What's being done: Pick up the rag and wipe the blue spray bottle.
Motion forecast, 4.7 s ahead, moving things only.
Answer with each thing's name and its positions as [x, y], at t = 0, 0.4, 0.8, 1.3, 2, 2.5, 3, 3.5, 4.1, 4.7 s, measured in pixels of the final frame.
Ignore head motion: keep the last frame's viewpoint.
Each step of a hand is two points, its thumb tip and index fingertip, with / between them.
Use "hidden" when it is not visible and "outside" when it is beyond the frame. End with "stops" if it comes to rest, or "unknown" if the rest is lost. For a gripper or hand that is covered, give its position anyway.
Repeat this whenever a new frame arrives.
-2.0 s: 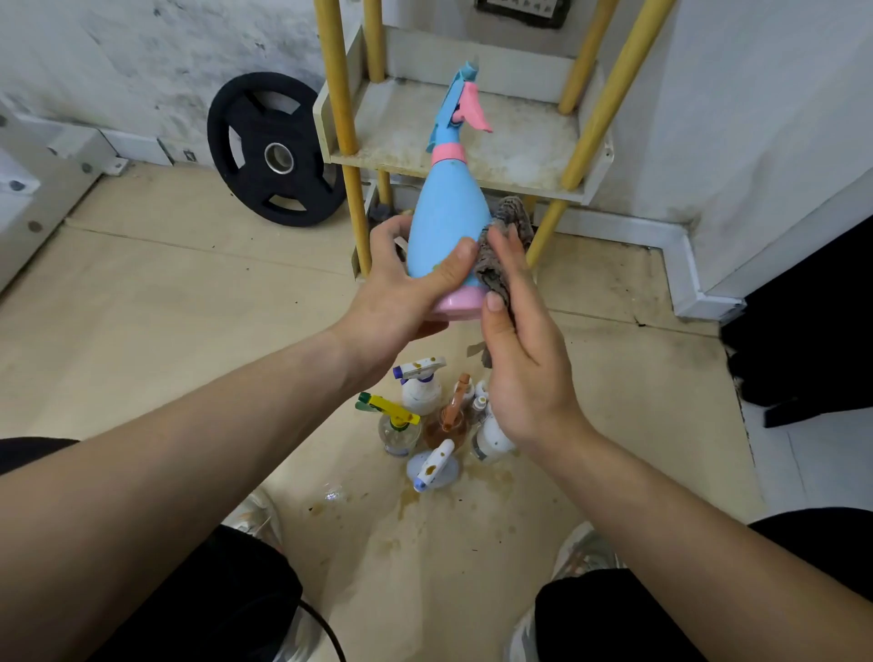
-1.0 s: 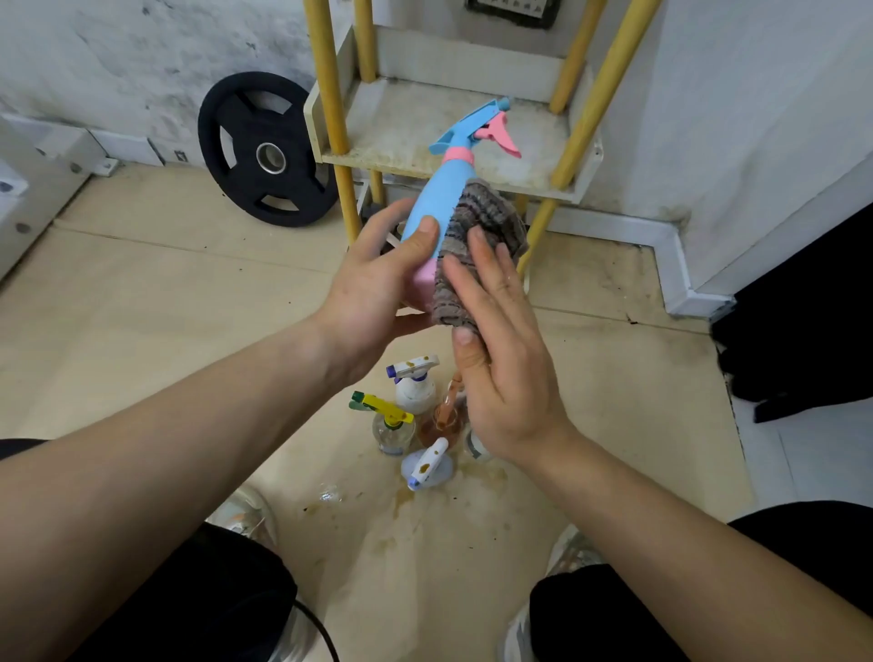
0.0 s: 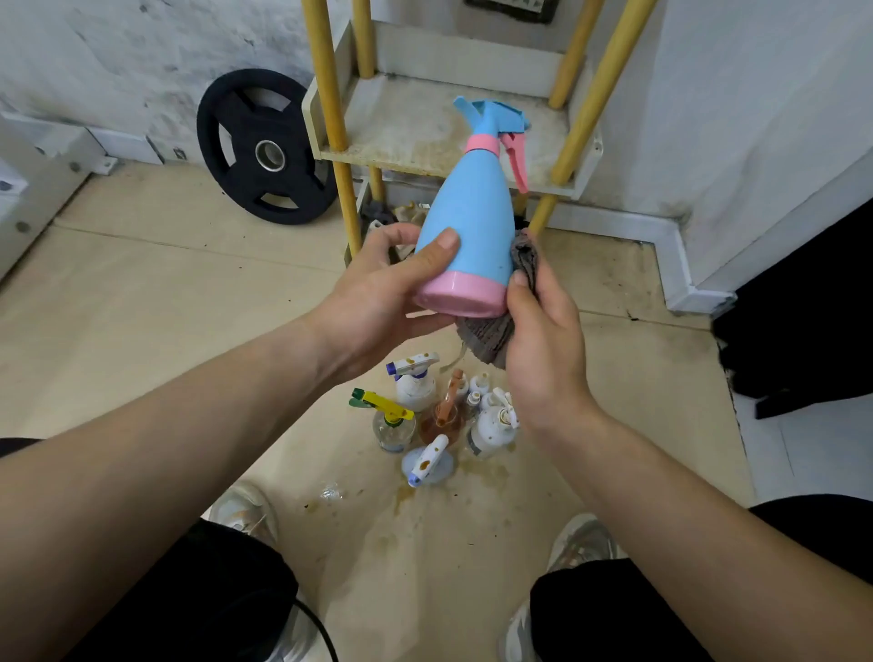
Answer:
blue and pink spray bottle: [472, 218] [464, 212] [459, 211] [467, 212] [455, 286] [458, 318] [463, 334] [437, 348] [437, 285] [444, 289]
grey knitted rag: [499, 314] [495, 290] [491, 312] [499, 313] [514, 342] [511, 257] [505, 263] [463, 263] [482, 222] [515, 253]
left hand: [461, 242]/[436, 245] [434, 237]/[445, 209] [454, 236]/[454, 213] [457, 289]/[438, 198] [470, 343]/[470, 248] [480, 379]/[472, 266] [495, 374]/[471, 314] [477, 338]/[470, 310] [475, 323]/[466, 288] [473, 338]/[463, 268]
right hand: [512, 276]/[515, 233] [500, 278]/[523, 214] [504, 281]/[519, 220] [516, 277]/[518, 233] [534, 280]/[492, 278] [525, 265]/[485, 258] [518, 266]/[481, 274] [510, 288]/[468, 304] [510, 285]/[473, 249] [516, 262]/[488, 234]

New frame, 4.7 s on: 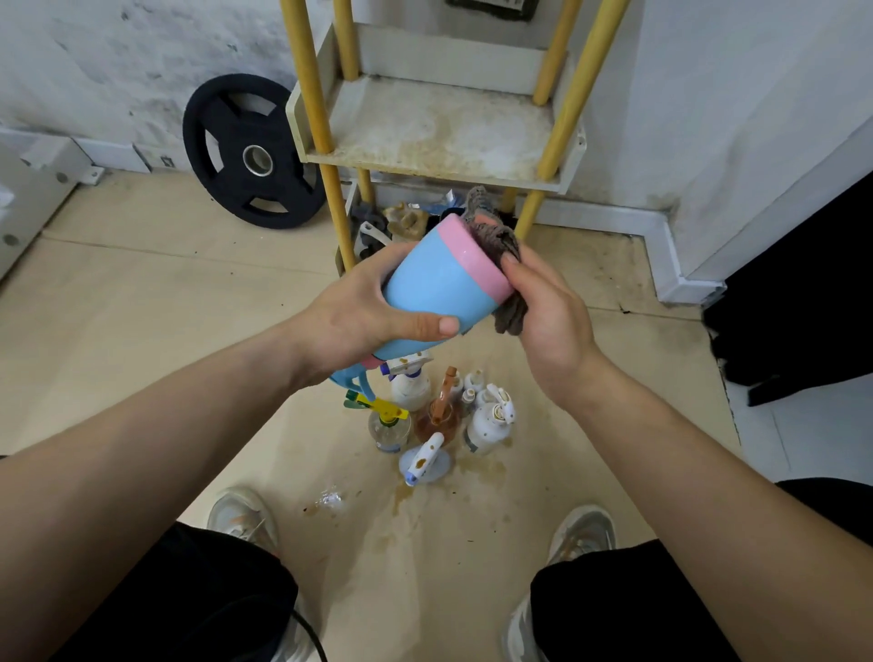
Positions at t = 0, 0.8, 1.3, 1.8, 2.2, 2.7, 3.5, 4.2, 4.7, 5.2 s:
blue and pink spray bottle: [430, 287] [435, 314] [420, 309] [393, 289] [425, 284] [441, 284] [397, 293] [387, 333] [243, 327] [207, 341]
grey knitted rag: [499, 248] [494, 211] [457, 219] [437, 242] [457, 245] [481, 322] [430, 274] [430, 305] [302, 296] [283, 357]
left hand: [459, 333]/[449, 265] [452, 282]/[468, 296] [407, 251]/[462, 267] [377, 254]/[411, 262] [393, 270]/[415, 257] [451, 316]/[433, 248] [384, 243]/[405, 278] [400, 283]/[328, 260] [245, 234]/[247, 265] [203, 323]/[192, 342]
right hand: [501, 258]/[473, 230] [487, 265]/[499, 202] [450, 296]/[443, 239] [441, 317]/[418, 280] [469, 283]/[442, 252] [508, 270]/[474, 262] [443, 307]/[418, 263] [435, 309]/[407, 316] [296, 273]/[272, 277] [291, 330]/[285, 341]

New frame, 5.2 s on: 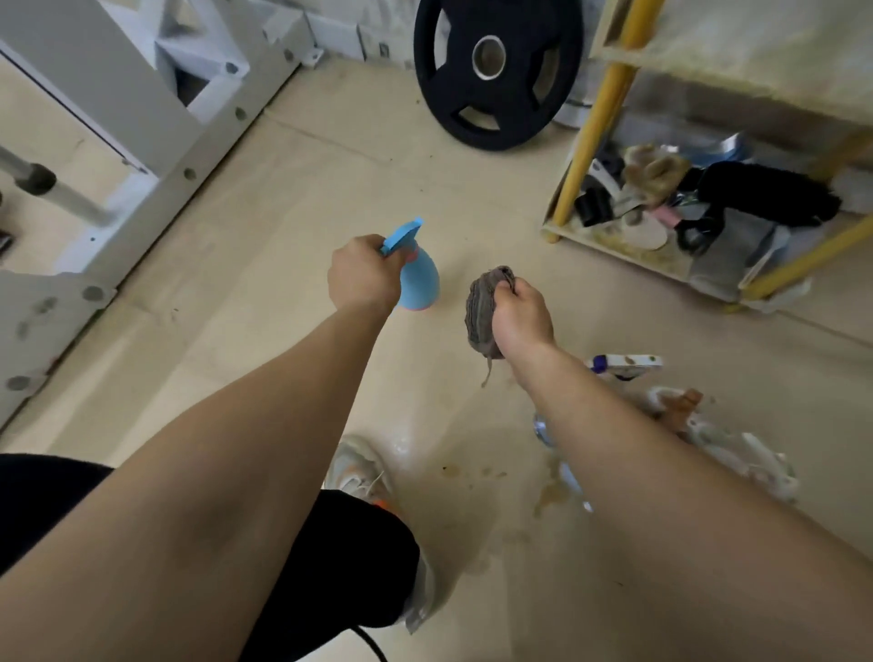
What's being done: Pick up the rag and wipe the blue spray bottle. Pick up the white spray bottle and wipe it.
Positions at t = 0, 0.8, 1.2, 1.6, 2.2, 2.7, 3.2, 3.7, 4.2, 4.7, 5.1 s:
blue and pink spray bottle: [416, 273] [405, 310] [464, 318] stops
grey knitted rag: [484, 311] [505, 303] [822, 318] outside [864, 364] outside outside outside outside outside outside
white spray bottle with dark blue trigger: [626, 371] [626, 371] [626, 371] [626, 371] [623, 377] [844, 386] outside outside outside outside outside
left hand: [412, 248]/[397, 268] [399, 265]/[366, 242] [572, 314]/[558, 288] [619, 381]/[616, 335] [612, 344]/[606, 340] outside/[815, 269] outside outside outside outside outside
right hand: [504, 283]/[489, 293] [530, 267]/[516, 292] outside/[840, 272] outside outside outside outside outside outside outside outside

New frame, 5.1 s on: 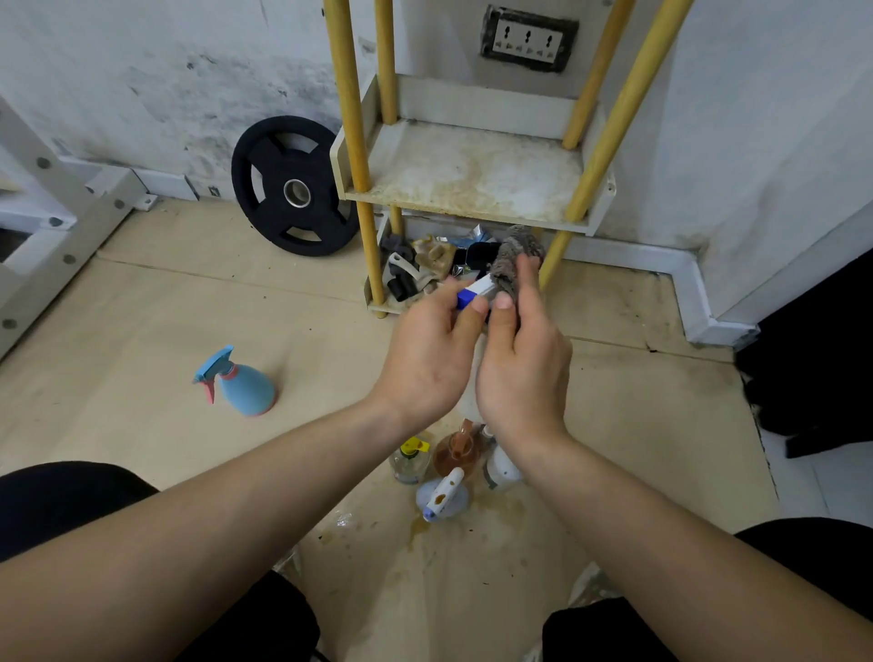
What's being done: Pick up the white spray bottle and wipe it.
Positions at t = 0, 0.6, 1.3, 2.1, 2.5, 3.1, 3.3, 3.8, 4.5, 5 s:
grey knitted rag: [513, 259] [475, 295] [497, 309] [511, 292] [511, 295] [502, 252] [475, 265] [447, 296] [488, 298] [497, 325]
white spray bottle with dark blue trigger: [473, 371] [446, 354] [430, 367] [463, 381] [471, 370] [475, 367] [459, 356] [435, 346] [454, 359] [458, 373]
left hand: [483, 294]/[491, 310] [450, 273]/[467, 264] [413, 275]/[431, 274] [472, 319]/[451, 288] [478, 325]/[465, 268] [472, 293]/[488, 251] [445, 279]/[455, 245] [411, 251]/[427, 238] [443, 300]/[448, 248] [469, 306]/[446, 270]
right hand: [505, 292]/[525, 250] [485, 319]/[491, 270] [517, 274]/[481, 285] [489, 303]/[493, 295] [477, 303]/[488, 290] [499, 286]/[497, 242] [484, 288]/[462, 266] [447, 335]/[442, 286] [480, 295]/[452, 288] [486, 291]/[460, 291]

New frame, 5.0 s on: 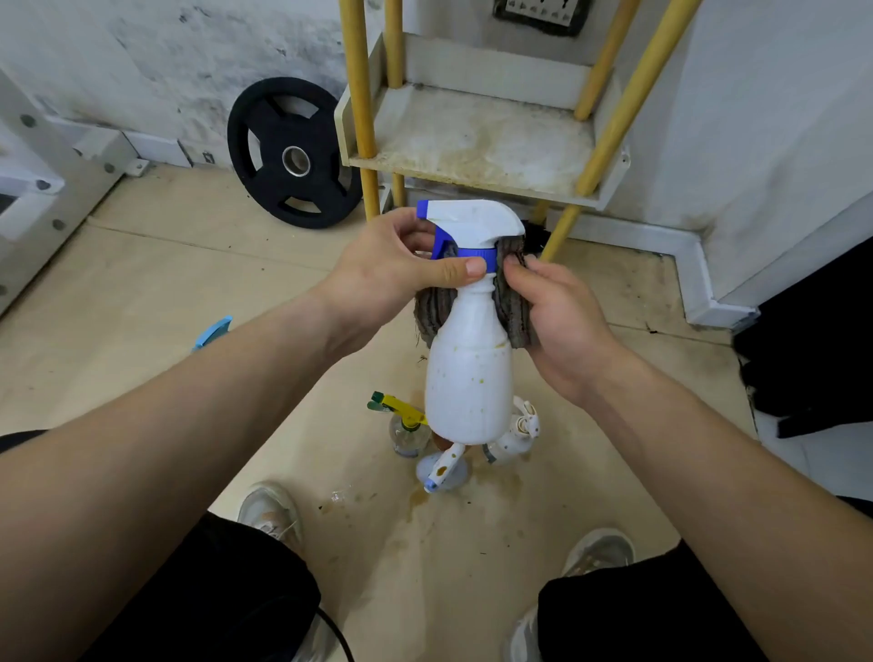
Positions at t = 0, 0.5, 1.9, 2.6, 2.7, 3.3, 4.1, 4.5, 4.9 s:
grey knitted rag: [510, 293] [487, 290] [491, 286] [441, 287] [464, 288] [450, 289] [480, 281] [496, 278] [494, 286]
white spray bottle with dark blue trigger: [469, 341] [430, 331] [434, 336] [422, 321] [430, 310] [428, 323] [445, 316] [458, 325] [438, 303]
left hand: [484, 272]/[459, 236] [469, 249]/[418, 204] [459, 253]/[431, 207] [421, 219]/[381, 200] [419, 219]/[378, 200] [438, 228]/[392, 204] [436, 255]/[444, 228] [459, 250]/[458, 236] [444, 233]/[438, 215]
right hand: [500, 259]/[474, 258] [492, 264]/[463, 261] [511, 270]/[488, 282] [442, 323]/[428, 276] [461, 308]/[436, 304] [455, 312]/[450, 262] [479, 291]/[470, 253] [488, 276]/[461, 277] [496, 268]/[467, 258]

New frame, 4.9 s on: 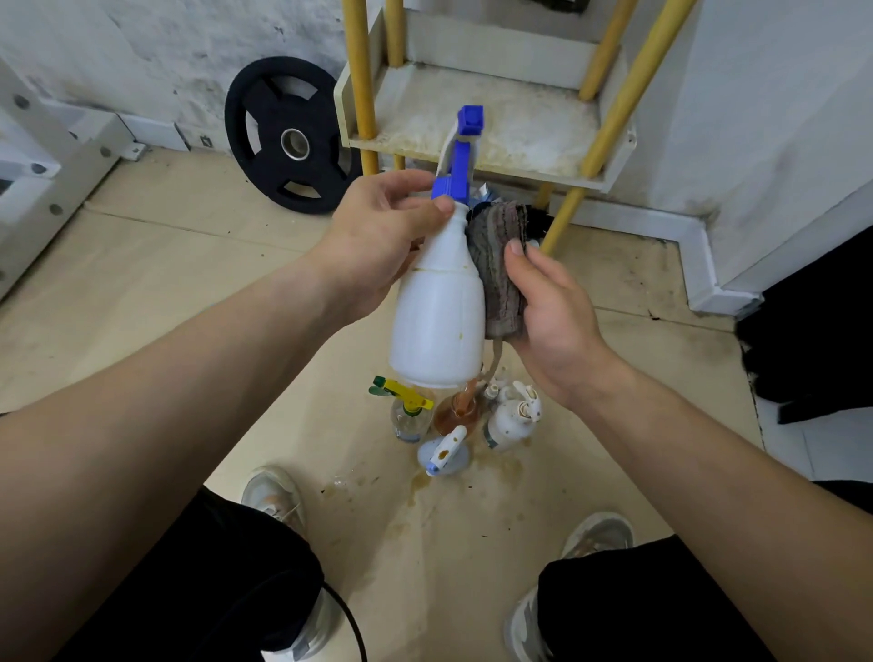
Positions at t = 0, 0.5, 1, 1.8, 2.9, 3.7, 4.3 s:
grey knitted rag: [498, 266] [429, 259] [443, 277] [452, 261] [478, 271] [468, 273] [506, 280]
white spray bottle with dark blue trigger: [441, 284] [413, 261] [409, 262] [430, 299] [432, 282] [441, 312] [469, 335]
left hand: [447, 211]/[441, 193] [417, 206]/[432, 201] [399, 196]/[396, 186] [457, 217]/[440, 209] [442, 206]/[450, 206] [463, 233]/[470, 231] [480, 246]/[472, 207]
right hand: [500, 247]/[470, 237] [429, 318]/[425, 265] [442, 328]/[443, 264] [458, 295]/[458, 242] [476, 291]/[450, 292] [467, 290]/[475, 238] [459, 282]/[457, 277]

